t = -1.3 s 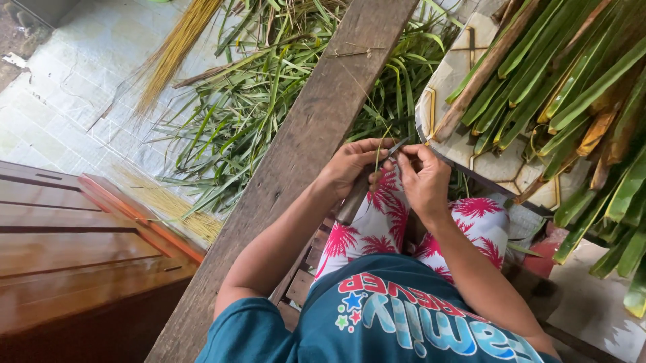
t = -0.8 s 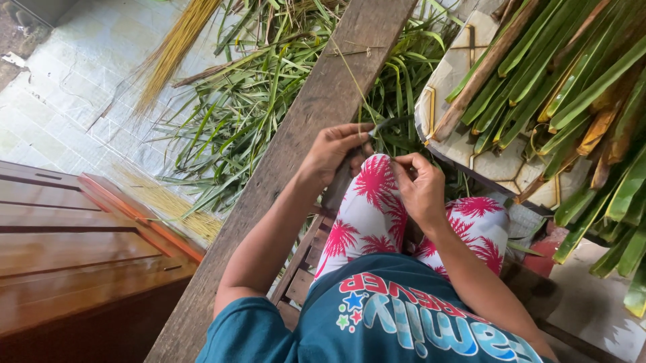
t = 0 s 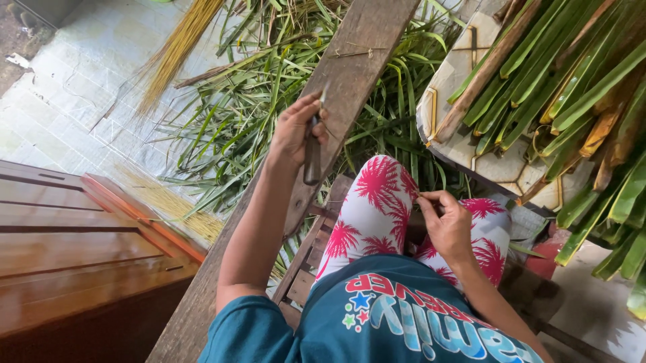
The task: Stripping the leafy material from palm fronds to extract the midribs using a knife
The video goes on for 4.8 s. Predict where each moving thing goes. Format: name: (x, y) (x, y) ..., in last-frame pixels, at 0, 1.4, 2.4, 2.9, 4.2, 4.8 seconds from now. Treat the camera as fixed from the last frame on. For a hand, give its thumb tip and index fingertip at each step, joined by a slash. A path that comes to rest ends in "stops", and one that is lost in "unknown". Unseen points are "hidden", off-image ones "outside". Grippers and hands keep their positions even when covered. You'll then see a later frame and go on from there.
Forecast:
small knife with dark wooden handle: (314, 136) (338, 151) (373, 181) (354, 154) (358, 153) (379, 188)
thin palm leaflet midrib: (361, 159) (363, 123) (381, 112) (366, 113) (365, 123) (386, 116)
left hand: (315, 106)/(318, 95) (351, 124)/(354, 115) (394, 161)/(400, 153) (366, 135)/(372, 126) (366, 137)/(372, 131) (401, 170)/(407, 160)
right hand: (417, 202)/(419, 198) (402, 188)/(405, 186) (411, 169)/(409, 170) (407, 184)/(407, 185) (413, 185)/(410, 183) (412, 169)/(410, 170)

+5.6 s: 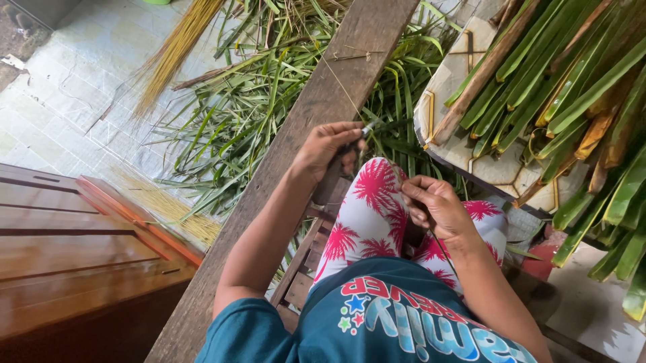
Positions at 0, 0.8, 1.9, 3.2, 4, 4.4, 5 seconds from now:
small knife with dark wooden handle: (344, 154) (377, 182) (324, 140) (326, 146) (374, 178) (341, 146) (375, 181)
thin palm leaflet midrib: (367, 127) (376, 113) (356, 124) (364, 129) (380, 117) (375, 117) (384, 106)
left hand: (354, 132)/(359, 125) (396, 162)/(401, 152) (331, 111)/(334, 105) (337, 117)/(340, 109) (394, 159)/(398, 151) (348, 121)/(353, 111) (395, 162)/(401, 154)
right hand: (404, 185)/(404, 190) (410, 165)/(409, 164) (407, 192)/(405, 193) (410, 197)/(410, 200) (414, 178)/(412, 180) (417, 181)/(416, 183) (410, 168)/(409, 172)

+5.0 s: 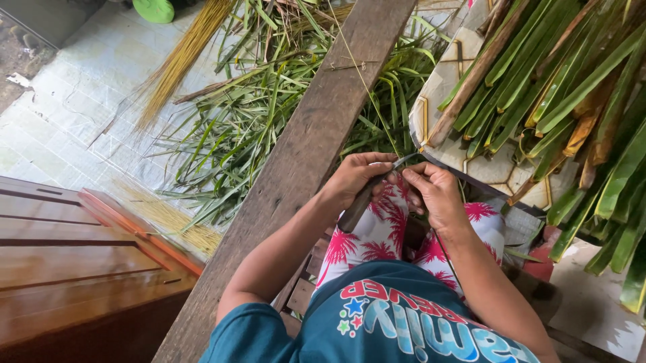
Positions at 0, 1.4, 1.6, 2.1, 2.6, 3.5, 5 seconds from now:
small knife with dark wooden handle: (371, 185) (372, 182) (374, 181) (367, 177) (354, 161) (356, 162) (363, 173)
thin palm leaflet midrib: (378, 113) (368, 101) (366, 105) (366, 109) (360, 112) (385, 103) (369, 106)
left hand: (390, 166)/(396, 158) (390, 159)/(395, 148) (392, 158)/(397, 147) (387, 153)/(391, 147) (367, 137)/(370, 131) (364, 142)/(369, 131) (380, 149)/(386, 141)
right hand: (404, 171)/(403, 175) (405, 165)/(406, 162) (407, 164)/(406, 161) (405, 165)/(405, 163) (402, 176)/(403, 174) (427, 182)/(426, 183) (404, 177)/(405, 176)

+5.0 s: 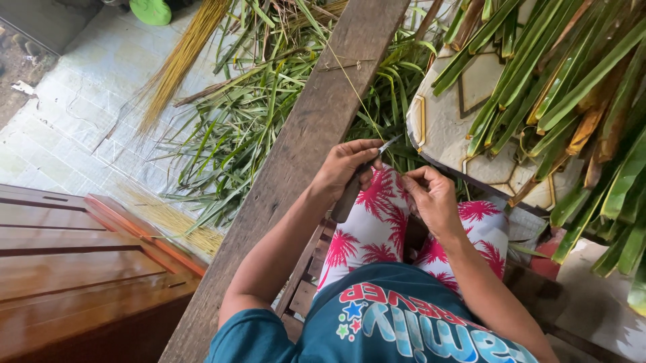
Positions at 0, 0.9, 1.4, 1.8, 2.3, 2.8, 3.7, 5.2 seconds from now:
small knife with dark wooden handle: (359, 175) (321, 141) (373, 184) (376, 190) (375, 187) (362, 174) (366, 184) (369, 180)
thin palm leaflet midrib: (363, 107) (364, 144) (374, 108) (367, 113) (365, 115) (360, 112) (367, 110) (357, 109)
left hand: (375, 151)/(382, 142) (318, 115)/(319, 103) (391, 164)/(397, 154) (395, 171)/(399, 163) (393, 168)/(396, 162) (375, 151)/(379, 144) (382, 163)/(387, 153) (386, 158)/(390, 150)
right hand: (401, 178)/(402, 177) (416, 200)/(416, 199) (417, 182)/(419, 180) (412, 182)/(414, 178) (411, 184)/(414, 180) (411, 190)/(413, 187) (417, 185)/(416, 183) (403, 165)/(404, 162)

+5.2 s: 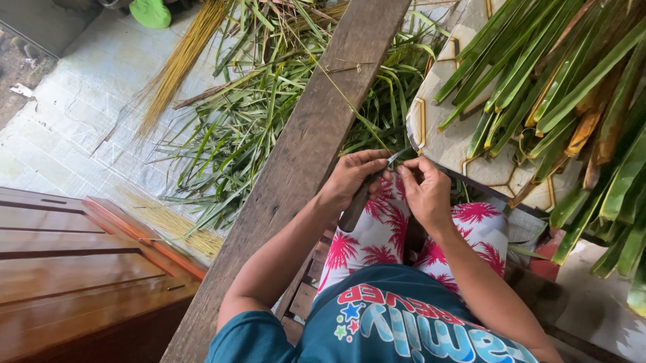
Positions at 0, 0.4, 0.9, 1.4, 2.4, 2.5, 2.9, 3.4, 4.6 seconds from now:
small knife with dark wooden handle: (368, 183) (358, 174) (338, 160) (321, 146) (363, 183) (363, 183) (356, 175) (330, 158) (338, 162)
thin palm leaflet midrib: (356, 113) (352, 113) (343, 117) (343, 131) (365, 102) (364, 99) (363, 107) (346, 122) (355, 123)
left hand: (385, 162)/(389, 153) (373, 151)/(377, 144) (349, 133)/(353, 128) (321, 121)/(323, 115) (382, 163)/(389, 154) (382, 163)/(388, 154) (370, 153)/(376, 145) (337, 131)/(339, 123) (348, 139)/(353, 130)
right hand: (402, 168)/(403, 166) (396, 171)/(397, 170) (397, 184)/(398, 182) (408, 196)/(408, 196) (397, 170)/(397, 174) (396, 169)/(396, 174) (392, 172)/(393, 178) (391, 194)/(392, 199) (395, 189)/(395, 192)

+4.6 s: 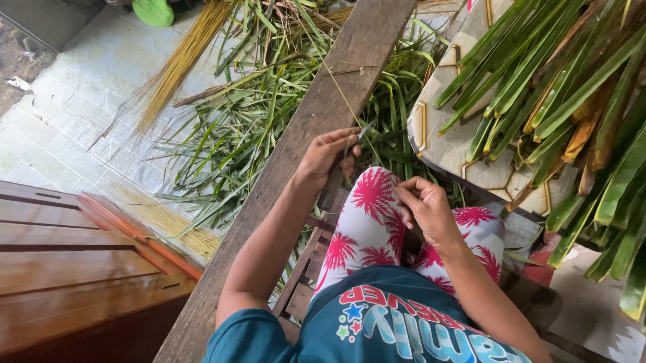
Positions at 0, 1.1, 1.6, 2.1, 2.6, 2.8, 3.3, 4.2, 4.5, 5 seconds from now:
small knife with dark wooden handle: (341, 161) (338, 158) (334, 158) (351, 169) (359, 176) (370, 186) (366, 183) (366, 183) (352, 170) (370, 185)
thin palm leaflet midrib: (358, 123) (354, 121) (378, 112) (363, 119) (372, 115) (372, 110) (371, 107) (371, 109) (365, 119) (369, 107)
left hand: (351, 139)/(356, 130) (345, 135)/(350, 126) (336, 130)/(339, 113) (362, 143)/(368, 133) (372, 154)/(379, 145) (387, 169)/(393, 159) (383, 165)/(389, 159) (379, 166)/(388, 156) (362, 149)/(369, 140) (386, 163)/(393, 152)
right hand: (397, 189)/(396, 192) (404, 191)/(404, 191) (416, 190)/(414, 192) (400, 181)/(396, 181) (405, 179)/(402, 181) (402, 170)/(401, 173) (397, 170)/(397, 174) (397, 171)/(397, 173) (395, 180)/(394, 183) (405, 168)/(405, 167)

